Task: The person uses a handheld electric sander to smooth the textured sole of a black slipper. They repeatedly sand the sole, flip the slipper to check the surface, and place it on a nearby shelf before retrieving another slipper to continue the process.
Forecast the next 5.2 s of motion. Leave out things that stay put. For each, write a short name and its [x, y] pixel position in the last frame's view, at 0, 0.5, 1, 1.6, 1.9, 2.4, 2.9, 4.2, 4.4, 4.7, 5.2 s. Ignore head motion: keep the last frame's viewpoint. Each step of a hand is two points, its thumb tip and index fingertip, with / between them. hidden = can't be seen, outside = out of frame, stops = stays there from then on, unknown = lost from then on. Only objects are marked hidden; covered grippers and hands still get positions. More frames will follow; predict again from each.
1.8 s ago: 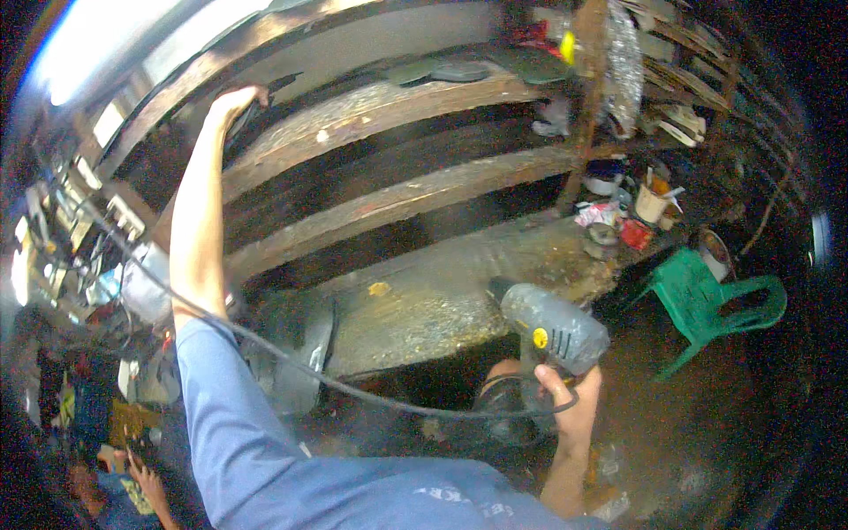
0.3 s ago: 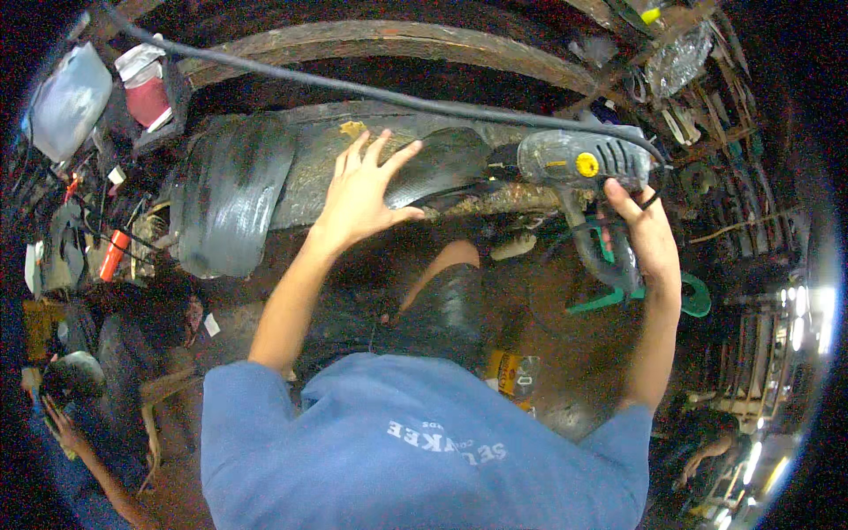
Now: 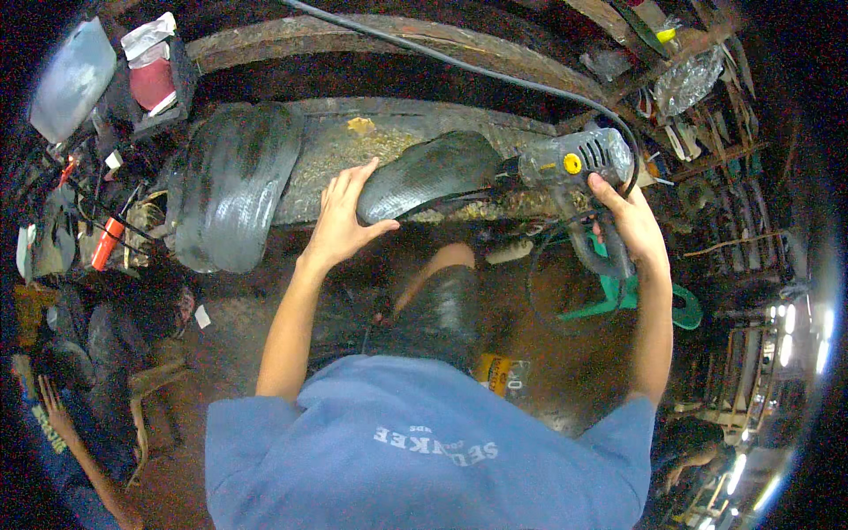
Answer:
gray heat gun with yellow dial: [572, 163] [570, 142] [521, 118] [438, 127] [418, 151] [523, 158] [558, 148] [562, 166] [552, 142] [518, 121] [517, 99]
black treaded rubber outsole: [429, 174] [416, 174] [374, 205] [374, 205] [374, 205] [374, 205] [413, 179] [336, 123] [326, 148] [323, 177] [318, 169]
left hand: [394, 228]/[374, 157] [392, 230]/[367, 160] [381, 227]/[364, 166] [368, 234]/[327, 184] [358, 231]/[323, 182] [360, 225]/[335, 182] [393, 216]/[361, 141] [321, 125]/[343, 131] [312, 159]/[336, 157] [309, 216]/[322, 190] [305, 228]/[313, 200]
right hand: [592, 175]/[591, 184] [589, 151]/[588, 166] [547, 123]/[554, 145] [466, 142]/[479, 141] [463, 175]/[458, 168] [554, 187]/[553, 179] [582, 163]/[581, 176] [589, 192]/[586, 185] [583, 169]/[581, 167] [544, 140]/[545, 147] [536, 106]/[544, 125]

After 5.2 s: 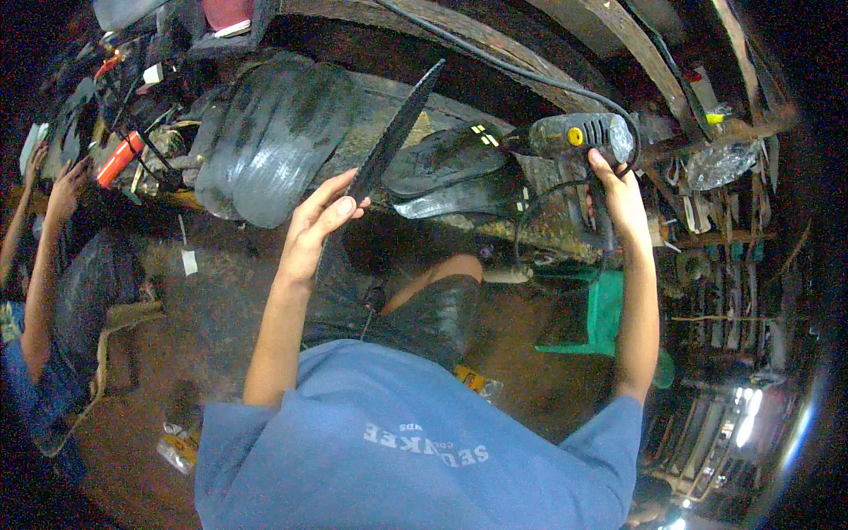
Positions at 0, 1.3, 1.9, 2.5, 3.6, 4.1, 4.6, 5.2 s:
gray heat gun with yellow dial: [574, 138] [515, 136] [507, 162] [546, 150] [601, 181] [619, 229] [587, 204] [578, 163]
black treaded rubber outsole: [387, 146] [372, 148] [373, 152] [391, 154] [459, 115] [458, 144] [279, 110] [265, 133]
black slipper sole with white marks: [445, 159] [445, 159] [445, 159] [445, 159] [445, 159] [467, 167] [284, 120] hidden
left hand: [347, 200]/[356, 174] [337, 195]/[346, 173] [341, 193]/[350, 171] [358, 197]/[364, 173] [439, 167]/[429, 115] [437, 168]/[452, 113] [279, 149]/[251, 116] [332, 208]/[319, 174]
right hand: [590, 150]/[590, 169] [545, 157]/[540, 157] [539, 195]/[536, 188] [571, 177]/[567, 176] [618, 208]/[616, 206] [629, 262]/[630, 247] [598, 230]/[597, 226] [594, 180]/[594, 189]

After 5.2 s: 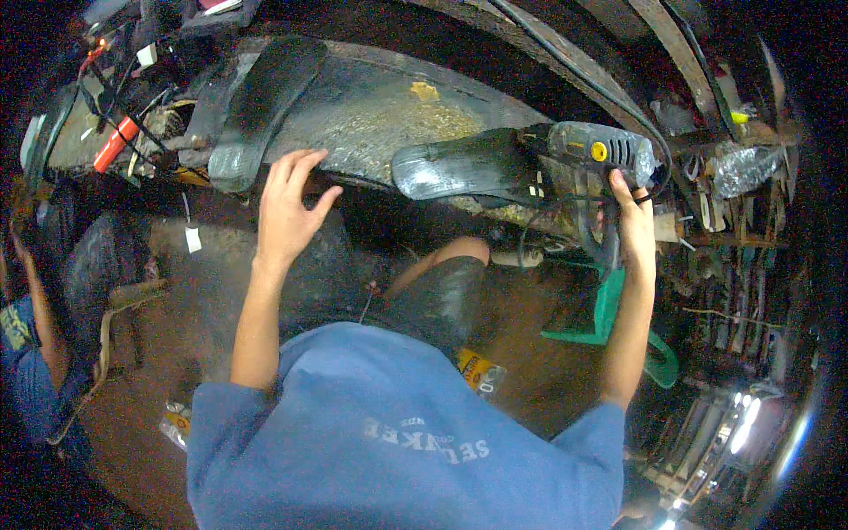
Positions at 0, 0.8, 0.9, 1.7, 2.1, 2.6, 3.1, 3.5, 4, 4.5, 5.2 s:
gray heat gun with yellow dial: [596, 150] [523, 150] [520, 152] [589, 196] [587, 175] [587, 208] [609, 230] [619, 219] [605, 183] [560, 169] [578, 207]
black treaded rubber outsole: [464, 166] [464, 166] [464, 166] [464, 166] [464, 166] [474, 158] [409, 105] [349, 155] [342, 160] [323, 158] [346, 161]
left hand: [333, 187]/[319, 151] [332, 171]/[311, 146] [330, 171]/[310, 146] [321, 169]/[318, 152] [331, 182]/[327, 192] [466, 196]/[475, 127] [399, 117]/[381, 84] [311, 164]/[355, 159] [308, 183]/[339, 159] [294, 184]/[324, 157] [320, 182]/[347, 160]
right hand: [613, 169]/[612, 178] [554, 194]/[550, 177] [552, 197]/[548, 179] [608, 229]/[607, 225] [601, 210]/[599, 201] [601, 245]/[602, 238] [619, 261]/[618, 256] [630, 240]/[625, 243] [619, 205]/[614, 209] [581, 208]/[577, 198] [596, 246]/[592, 239]

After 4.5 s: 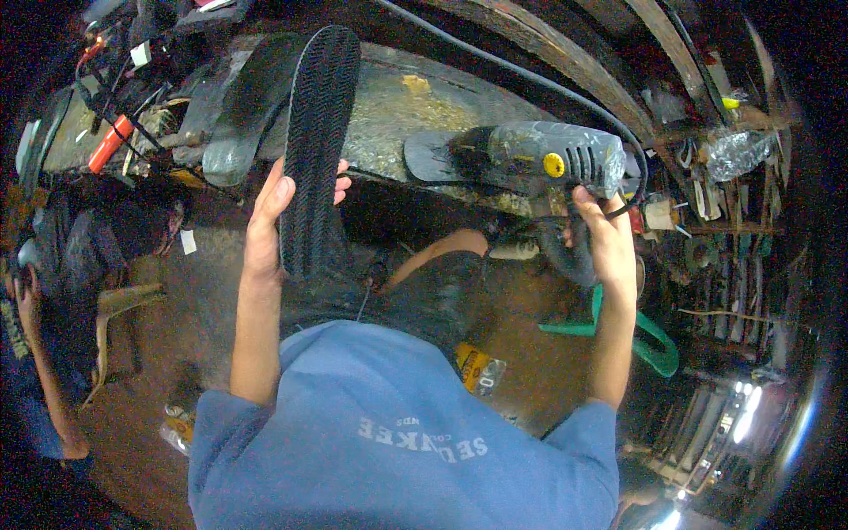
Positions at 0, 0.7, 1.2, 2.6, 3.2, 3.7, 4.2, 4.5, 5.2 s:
gray heat gun with yellow dial: [553, 155] [572, 192] [604, 196] [640, 262] [570, 200] [573, 233] [568, 260] [569, 255] [547, 249]
black treaded rubber outsole: [317, 148] [340, 152] [346, 148] [490, 160] [261, 82] hidden hidden hidden [254, 96]
black slipper sole with white marks: [457, 156] [457, 156] [457, 156] [496, 176] [277, 87] hidden hidden hidden hidden
black slipper sole with white marks: hidden hidden hidden hidden hidden [661, 15] [661, 15] outside outside
dark sole and outsole pair: hidden hidden hidden hidden hidden [688, 2] outside outside outside
left hand: [288, 174]/[318, 148] [314, 172]/[340, 152] [319, 174]/[344, 151] [469, 184]/[496, 152] [272, 122]/[256, 76] [469, 4]/outside outside [680, 50]/[663, 4] outside
right hand: [575, 192]/[571, 184] [591, 229]/[588, 223] [616, 223]/[614, 223] [639, 303]/[634, 291] [582, 247]/[576, 242] [568, 271]/[570, 263] [553, 295]/[567, 276] [552, 286]/[571, 268] [530, 285]/[547, 267]

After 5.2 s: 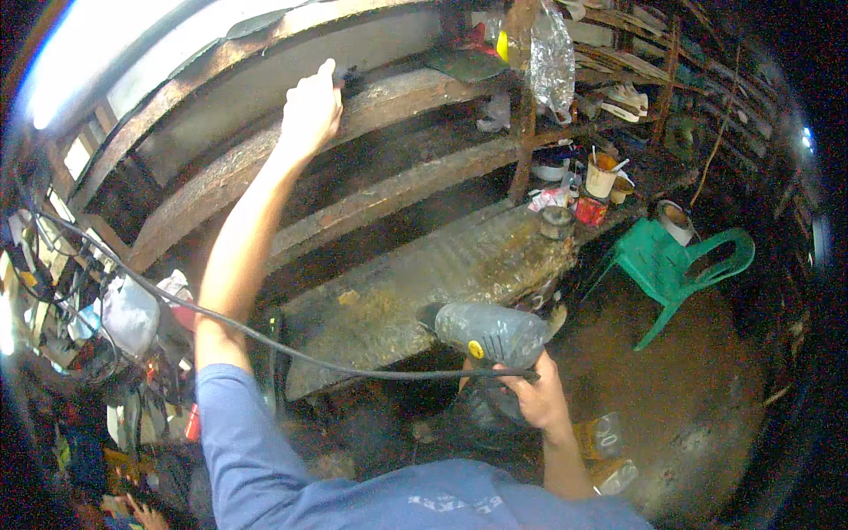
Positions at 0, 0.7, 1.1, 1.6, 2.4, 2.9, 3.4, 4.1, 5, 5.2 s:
gray heat gun with yellow dial: [488, 337] [527, 331] [561, 276] [524, 247] [489, 241] [468, 229] [465, 222] [437, 218] [405, 267] [406, 283]
glossy dark rubber outsole: [464, 64] [456, 64] [395, 171] [402, 296] [401, 313] [397, 319] [400, 326] [387, 337] stops
black slipper sole with white marks: [338, 82] [388, 148] [422, 196] [418, 320] hidden hidden hidden hidden hidden hidden
dark sole and outsole pair: [344, 87] [382, 153] [413, 212] [408, 330] [391, 325] stops
left hand: [339, 87]/[331, 64] [453, 71]/[455, 52] [357, 247]/[368, 226] [402, 370]/[399, 336] [413, 360]/[396, 329] [414, 367]/[396, 342] [417, 375]/[400, 351] [406, 392]/[359, 363] [387, 387]/[357, 370] [362, 388]/[356, 387]
right hand: [492, 373]/[505, 346] [524, 368]/[544, 338] [576, 307]/[582, 305] [564, 254]/[562, 268] [511, 242]/[525, 248] [486, 227]/[500, 234] [482, 218]/[498, 230] [451, 217]/[472, 225] [420, 265]/[436, 263] [423, 283]/[439, 278]

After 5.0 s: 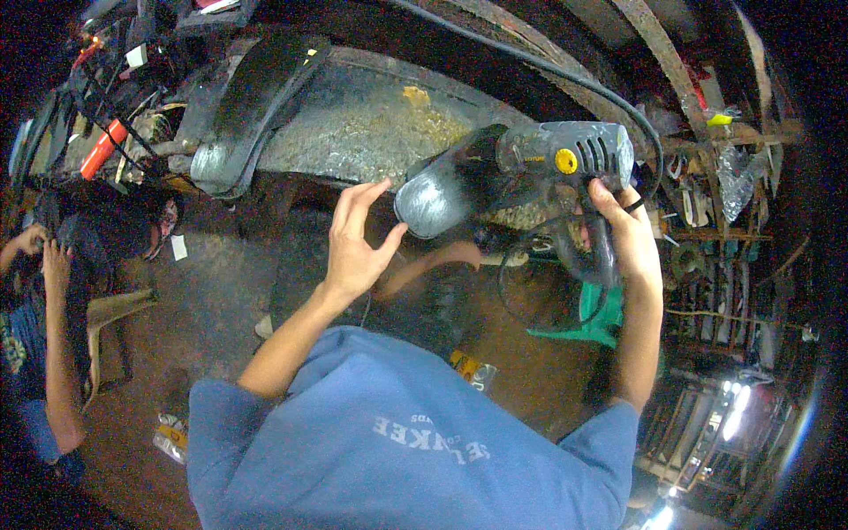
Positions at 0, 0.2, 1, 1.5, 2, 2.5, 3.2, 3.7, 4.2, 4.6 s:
gray heat gun with yellow dial: [563, 154] [552, 167] [527, 227] [600, 195] [591, 158] [596, 186] [601, 202] [593, 162] [585, 129] [563, 124]
glossy dark rubber outsole: [453, 183] [453, 183] [453, 183] [453, 183] [462, 180] [472, 169] [426, 100] [415, 119] [435, 103] [435, 104]
left hand: [400, 226]/[386, 186] [377, 210]/[371, 205] [325, 186]/[322, 205] [347, 183]/[344, 198] [442, 229]/[427, 161] [476, 209]/[474, 132] [439, 107]/[423, 91] [438, 102]/[439, 105] [441, 101]/[440, 110] [445, 100]/[443, 101]
right hand: [592, 176]/[586, 181] [584, 193]/[580, 194] [566, 275]/[562, 233] [618, 228]/[614, 221] [614, 183]/[609, 190] [614, 220]/[612, 213] [617, 240]/[616, 225] [608, 196]/[606, 188] [603, 157]/[598, 155] [582, 159]/[579, 147]

